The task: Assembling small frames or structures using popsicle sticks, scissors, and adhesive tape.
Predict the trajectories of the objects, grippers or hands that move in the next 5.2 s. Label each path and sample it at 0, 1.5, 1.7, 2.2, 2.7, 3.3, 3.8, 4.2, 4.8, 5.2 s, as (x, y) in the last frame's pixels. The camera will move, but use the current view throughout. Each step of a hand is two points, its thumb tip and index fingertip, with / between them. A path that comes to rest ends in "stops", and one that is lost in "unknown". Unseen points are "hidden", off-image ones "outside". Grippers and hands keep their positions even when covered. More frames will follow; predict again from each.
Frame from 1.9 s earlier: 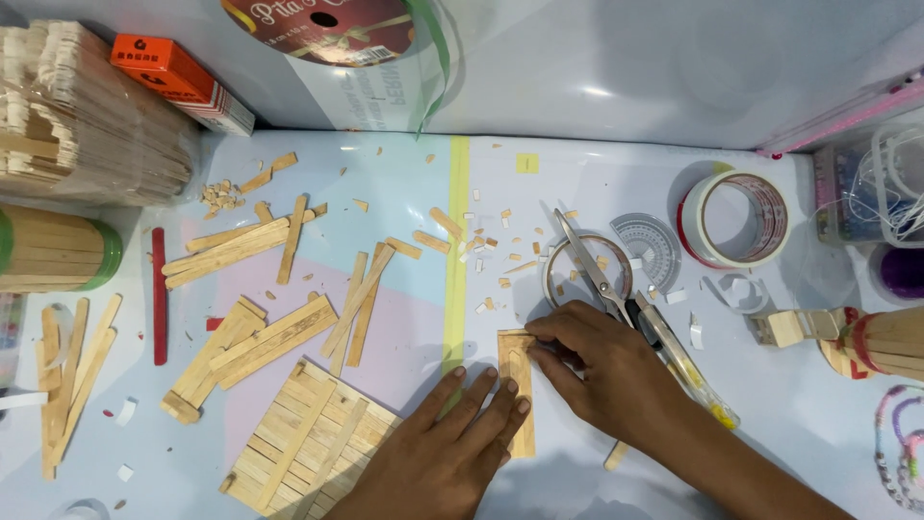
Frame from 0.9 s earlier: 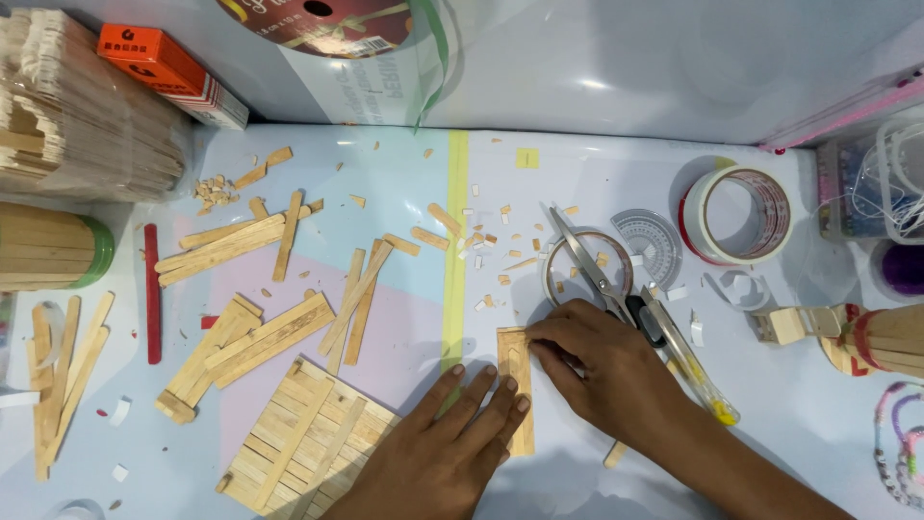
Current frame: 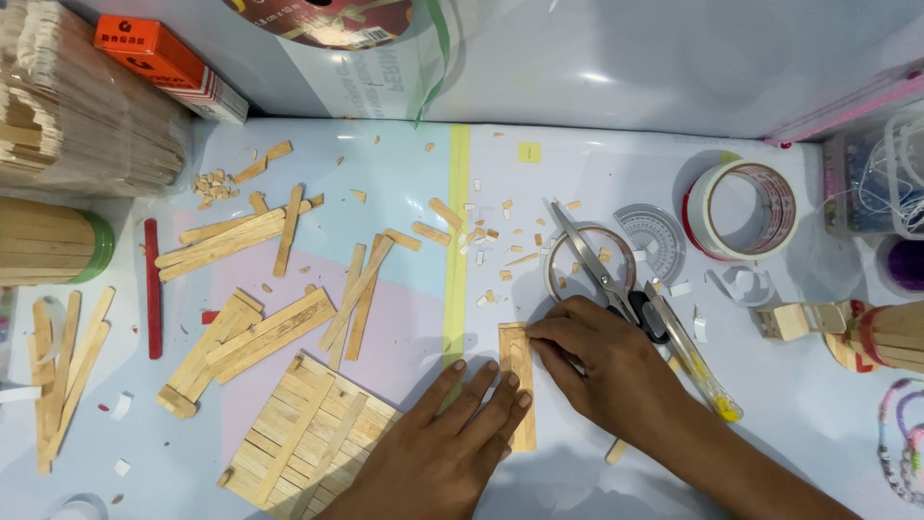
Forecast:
left hand: (497, 446)/(522, 400) (498, 446)/(524, 397) (491, 447)/(525, 397) (503, 458)/(526, 405) (508, 457)/(527, 406) (508, 463)/(527, 410) stops
right hand: (535, 341)/(528, 328) (550, 365)/(511, 338) (557, 370)/(512, 339) (573, 359)/(522, 334) (568, 347)/(530, 327) (530, 356)/(518, 356) (529, 327)/(522, 331) (528, 338)/(521, 332) (532, 349)/(516, 344) (518, 322)/(510, 322)

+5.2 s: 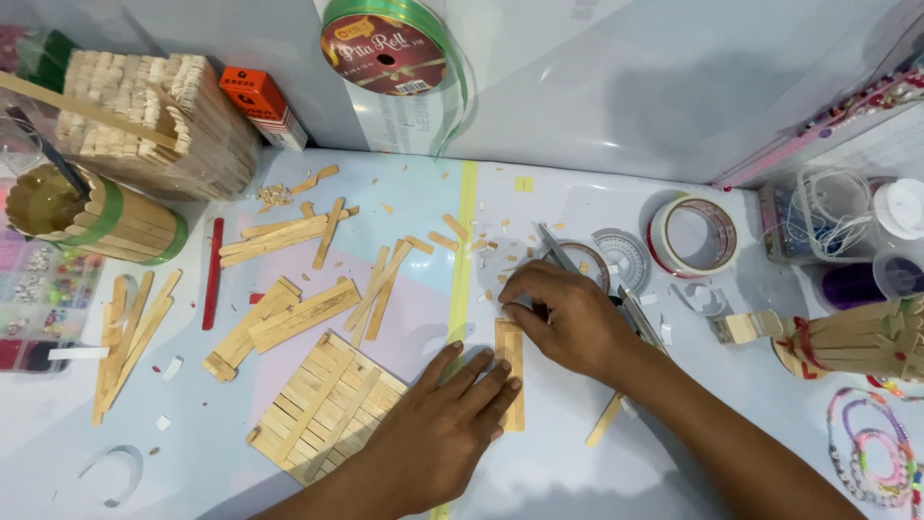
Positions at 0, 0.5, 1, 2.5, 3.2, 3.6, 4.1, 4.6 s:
thin white tape roll: (579, 270) (579, 270) (579, 270) (579, 270) (579, 270) (579, 270) (611, 241) (624, 237)
short cut popsicle stick piece: (442, 241) (442, 239) (450, 244) (453, 252) (429, 296) (426, 280) hidden hidden
left hand: (496, 426)/(515, 381) (505, 434)/(512, 384) (504, 383)/(507, 344) (402, 281)/(404, 265) (427, 288)/(439, 290) (414, 286)/(426, 267) (428, 296)/(440, 274) (447, 315)/(463, 302)
right hand: (512, 307)/(506, 306) (454, 254)/(454, 235) (462, 257)/(470, 250) (469, 261)/(468, 251) (441, 301)/(432, 311) (595, 247)/(594, 241) (641, 224)/(643, 208) (664, 241)/(664, 218)

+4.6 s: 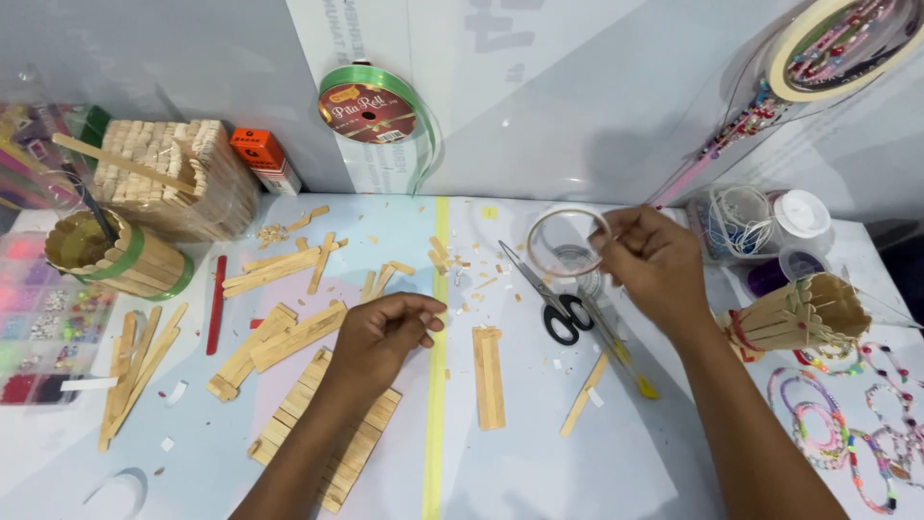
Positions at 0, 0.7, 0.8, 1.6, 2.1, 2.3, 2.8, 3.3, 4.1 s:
thin white tape roll: (567, 241) (492, 333) (500, 344) (504, 345) (504, 354) (506, 355) (528, 338) (523, 336) (531, 364)
left hand: (428, 317)/(442, 306) (461, 346)/(457, 333) (466, 349)/(466, 337) (468, 359)/(470, 359) (462, 355)/(467, 355) (446, 325)/(452, 331) (434, 318)/(440, 312) (481, 348)/(485, 342) (503, 371)/(500, 379)
right hand: (600, 243)/(599, 226) (515, 357)/(509, 336) (519, 356)/(510, 332) (498, 378)/(487, 365) (501, 390)/(486, 377) (503, 386)/(492, 373) (532, 359)/(524, 331) (526, 367)/(514, 340) (509, 369)/(510, 356)

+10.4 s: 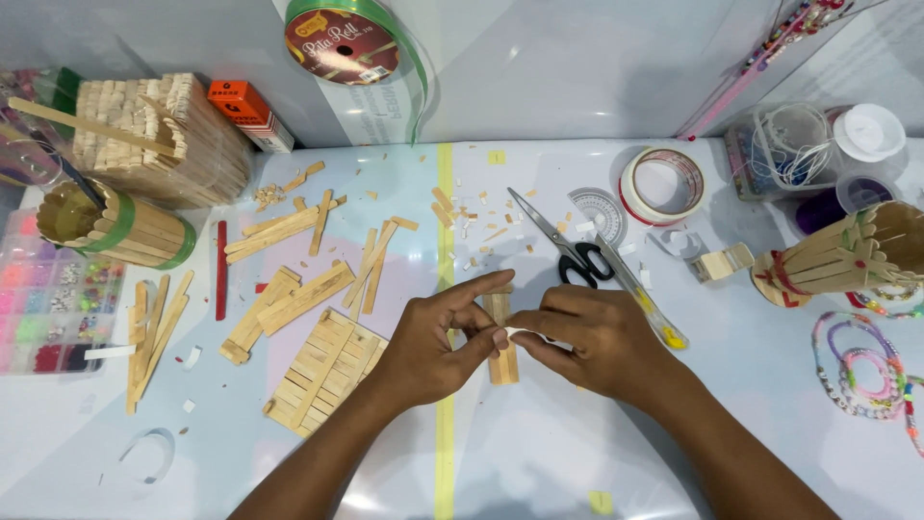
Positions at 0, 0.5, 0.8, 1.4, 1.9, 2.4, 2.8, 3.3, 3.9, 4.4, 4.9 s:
thin white tape roll: (525, 337) (540, 315) (554, 297) (481, 341) (496, 342) (499, 327) (500, 329) (503, 332) (505, 333) (501, 333) (496, 335)
short cut popsicle stick piece: hidden (502, 321) (491, 294) (472, 302) (499, 305) (500, 305) (500, 309) (502, 311) (504, 314) (502, 309) (496, 299)
left hand: (498, 334)/(512, 276) (492, 331)/(508, 276) (481, 306)/(483, 261) (463, 307)/(442, 256) (490, 317)/(472, 263) (490, 315)/(477, 270) (491, 318)/(475, 274) (493, 320)/(473, 277) (495, 322)/(477, 278) (490, 317)/(470, 273) (486, 313)/(461, 260)
right hand: (520, 332)/(512, 325) (523, 320)/(516, 314) (513, 324)/(511, 313) (484, 374)/(482, 352) (503, 318)/(511, 315) (504, 318)/(509, 316) (509, 323)/(511, 320) (505, 327)/(504, 319) (510, 331)/(512, 323) (510, 325)/(508, 319) (503, 328)/(512, 333)

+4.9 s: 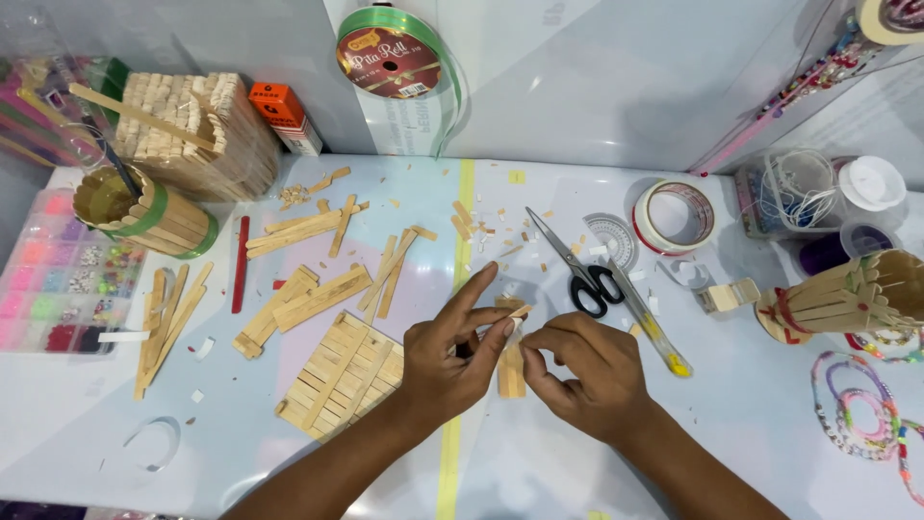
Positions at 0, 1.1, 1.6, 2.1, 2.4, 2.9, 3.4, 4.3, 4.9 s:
thin white tape roll: (517, 347) (489, 341) (490, 336) (497, 333) (509, 373) (587, 379) (611, 374) (614, 369) (591, 324)
short cut popsicle stick piece: (518, 312) (490, 292) (488, 295) (496, 302) (490, 293) (507, 307) hidden hidden hidden
left hand: (507, 325)/(488, 272) (480, 309)/(449, 254) (482, 309)/(450, 264) (488, 318)/(454, 256) (482, 307)/(453, 255) (466, 306)/(503, 298) (503, 329)/(514, 331) (520, 343)/(532, 339) (509, 333)/(529, 322)
right hand: (524, 340)/(532, 346) (487, 384)/(514, 364) (475, 378)/(505, 354) (508, 346)/(535, 321) (520, 339)/(509, 323) (573, 331)/(553, 320) (577, 331)/(555, 334) (580, 327)/(557, 331) (599, 304)/(572, 299)

